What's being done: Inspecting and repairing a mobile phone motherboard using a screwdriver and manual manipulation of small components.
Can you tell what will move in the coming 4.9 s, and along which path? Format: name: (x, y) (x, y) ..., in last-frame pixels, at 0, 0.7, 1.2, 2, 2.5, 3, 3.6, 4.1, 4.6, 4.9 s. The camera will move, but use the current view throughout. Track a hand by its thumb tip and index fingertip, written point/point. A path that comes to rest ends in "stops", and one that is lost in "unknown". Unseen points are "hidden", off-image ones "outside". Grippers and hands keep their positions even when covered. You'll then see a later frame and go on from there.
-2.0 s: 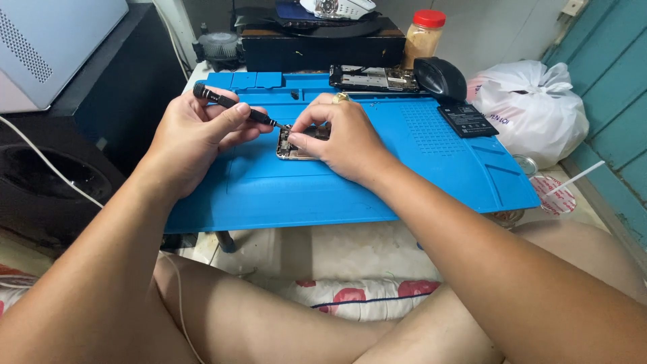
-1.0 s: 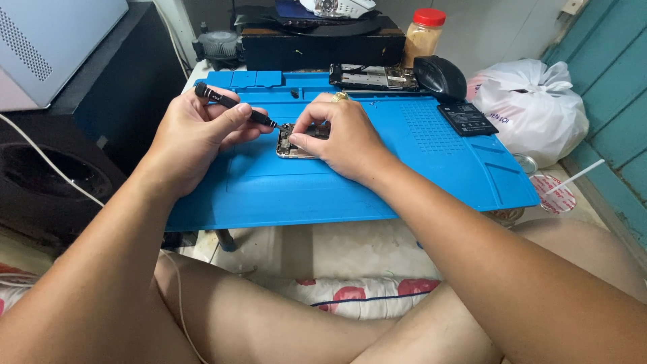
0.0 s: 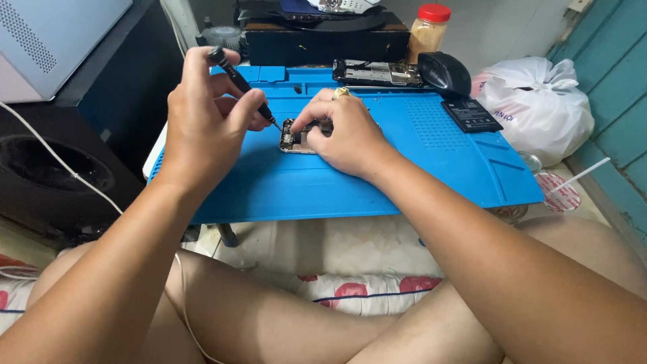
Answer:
black precision screwdriver: (247, 90) (260, 89) (264, 77) (279, 78) (285, 83) stops
left hand: (259, 93)/(234, 68) (275, 98)/(250, 55) (277, 84)/(256, 32) (282, 92)/(284, 42) (296, 83)/(292, 68) (286, 80)/(296, 67) (293, 79)/(302, 73) (302, 68)/(293, 68) (290, 64)/(301, 65) (280, 75)/(305, 66)

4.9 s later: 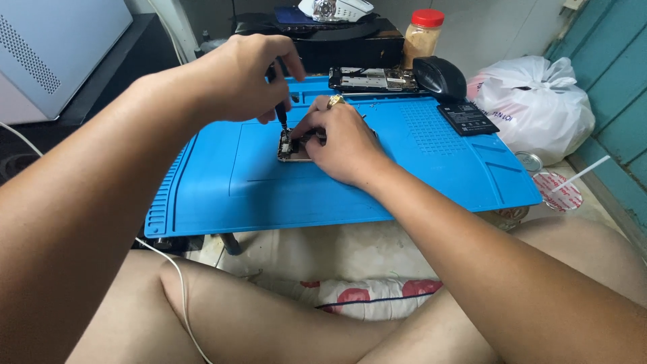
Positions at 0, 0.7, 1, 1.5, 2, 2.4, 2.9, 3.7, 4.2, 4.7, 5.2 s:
black precision screwdriver: (276, 93) (250, 107) (243, 118) (238, 123) (240, 122) (240, 123) (241, 123) (243, 123) (240, 115) (263, 94) (268, 93)
left hand: (273, 87)/(297, 77) (249, 90)/(248, 81) (240, 101)/(234, 95) (232, 100)/(227, 106) (236, 101)/(230, 108) (237, 102)/(232, 109) (237, 103)/(231, 109) (244, 106)/(237, 109) (238, 92)/(223, 93) (272, 70)/(264, 63) (277, 74)/(274, 66)
right hand: (312, 138)/(291, 137) (315, 134)/(293, 131) (313, 133)/(293, 133) (289, 142)/(289, 136) (289, 141)/(295, 143) (290, 143)/(297, 144) (288, 145)/(295, 144) (287, 147)/(295, 147) (277, 152)/(289, 140) (278, 161)/(289, 138) (277, 161)/(289, 137)

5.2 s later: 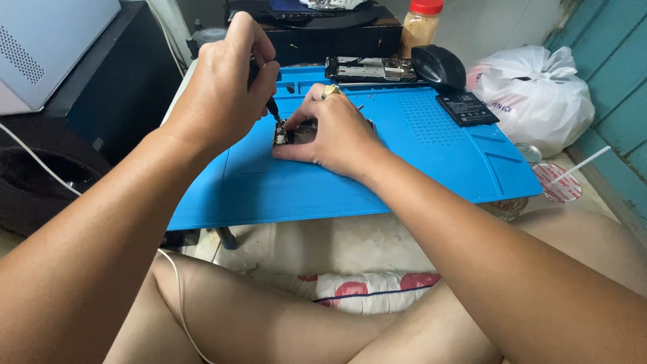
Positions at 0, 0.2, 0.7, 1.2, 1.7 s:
black precision screwdriver: (262, 83) (266, 85) (277, 82) stops
left hand: (270, 63)/(268, 54) (273, 66)/(270, 57) (283, 71)/(295, 63) stops

